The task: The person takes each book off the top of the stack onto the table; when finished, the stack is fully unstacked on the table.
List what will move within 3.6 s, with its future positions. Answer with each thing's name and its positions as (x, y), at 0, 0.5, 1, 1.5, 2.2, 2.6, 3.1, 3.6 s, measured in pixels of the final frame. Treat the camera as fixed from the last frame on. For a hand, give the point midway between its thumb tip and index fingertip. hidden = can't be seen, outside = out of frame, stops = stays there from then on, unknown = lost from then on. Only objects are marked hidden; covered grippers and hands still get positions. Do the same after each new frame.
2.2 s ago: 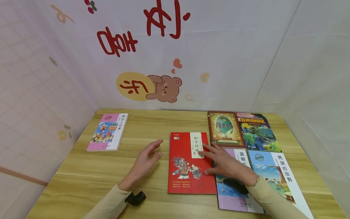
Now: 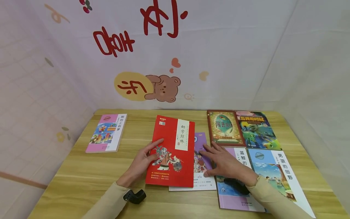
red book with white title strip: (172, 150) (157, 137) (147, 131) (143, 131) (141, 132) stops
left hand: (161, 147) (145, 135) (135, 128) (131, 127) (131, 131) (130, 131) (139, 133) (156, 141)

